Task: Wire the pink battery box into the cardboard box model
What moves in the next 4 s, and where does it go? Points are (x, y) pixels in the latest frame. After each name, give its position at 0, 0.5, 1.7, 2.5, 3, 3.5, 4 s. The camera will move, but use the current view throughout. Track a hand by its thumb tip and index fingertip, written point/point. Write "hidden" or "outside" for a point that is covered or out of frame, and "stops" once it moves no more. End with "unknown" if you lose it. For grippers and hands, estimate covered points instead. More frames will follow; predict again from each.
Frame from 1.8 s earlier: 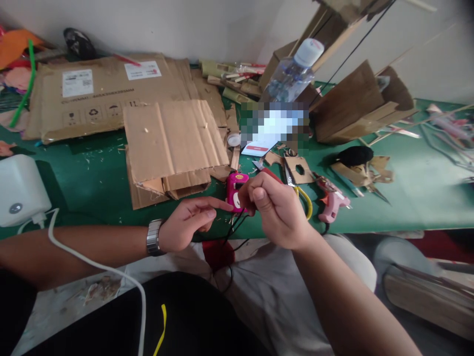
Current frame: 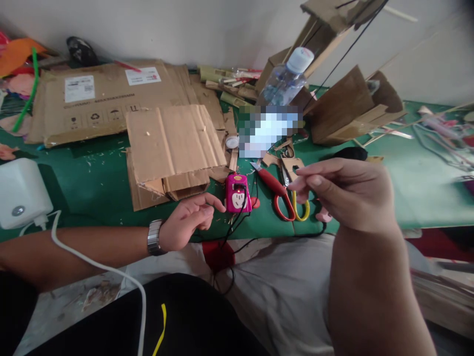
cardboard house model: (175, 152) (175, 152) (175, 152) (151, 142) (151, 142) (158, 144) (179, 166)
thin black cord: (244, 212) (235, 226) (253, 224) (211, 201) (267, 212) (229, 239) hidden
left hand: (214, 205)/(222, 211) (191, 191)/(228, 191) (221, 217)/(241, 231) (177, 182)/(182, 187) (178, 199)/(184, 179) (161, 171)/(184, 170) (179, 196)/(199, 179)
right hand: (300, 176)/(297, 172) (259, 239)/(242, 234) (283, 182)/(279, 183) (233, 177)/(230, 175) (332, 143)/(324, 146) (220, 181)/(211, 183) (196, 183)/(202, 191)

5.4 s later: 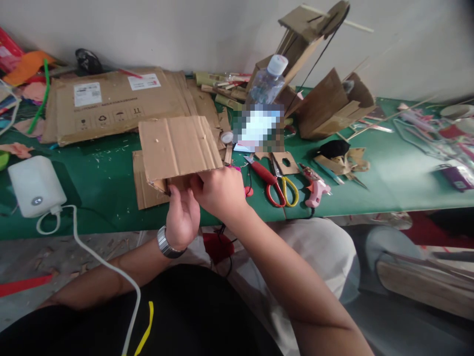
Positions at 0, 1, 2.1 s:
red utility knife: (262, 172) (262, 172) (278, 168)
left hand: (170, 180)/(192, 163) (181, 178)/(196, 170) (178, 182)/(191, 182)
right hand: (194, 175)/(199, 182) (202, 180)/(200, 180) (268, 174)/(265, 160)

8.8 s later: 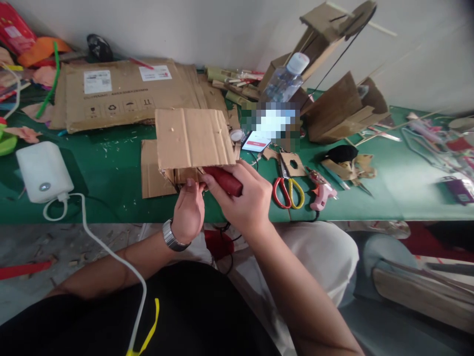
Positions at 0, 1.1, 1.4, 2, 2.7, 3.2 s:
cardboard house model: (191, 147) (191, 148) (191, 148) (192, 149) (177, 141) (179, 136)
thin black cord: hidden hidden hidden hidden (209, 185) (206, 175)
red utility knife: (223, 180) (223, 179) (217, 179) (227, 179) (293, 163) (269, 170)
right hand: (207, 174)/(212, 169) (208, 169)/(214, 173) (205, 174)/(208, 171) (211, 170)/(221, 182) (281, 161)/(286, 155) (266, 176)/(267, 173)

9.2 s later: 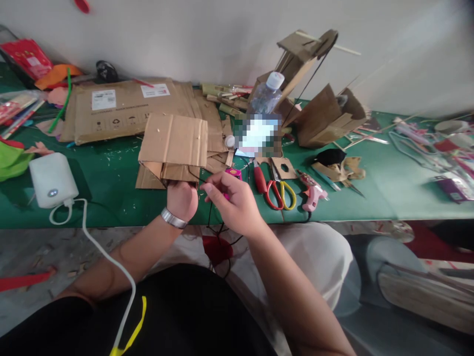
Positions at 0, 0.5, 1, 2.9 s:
thin black cord: (196, 176) (189, 189) (206, 183) (272, 166)
right hand: (202, 185)/(205, 189) (192, 209)/(194, 213) (218, 204)/(218, 206) (277, 178)/(267, 178)

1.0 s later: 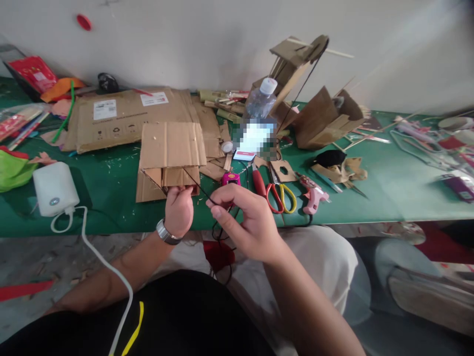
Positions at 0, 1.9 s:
thin black cord: (200, 189) (265, 171)
right hand: (212, 209)/(212, 212) (270, 183)/(260, 183)

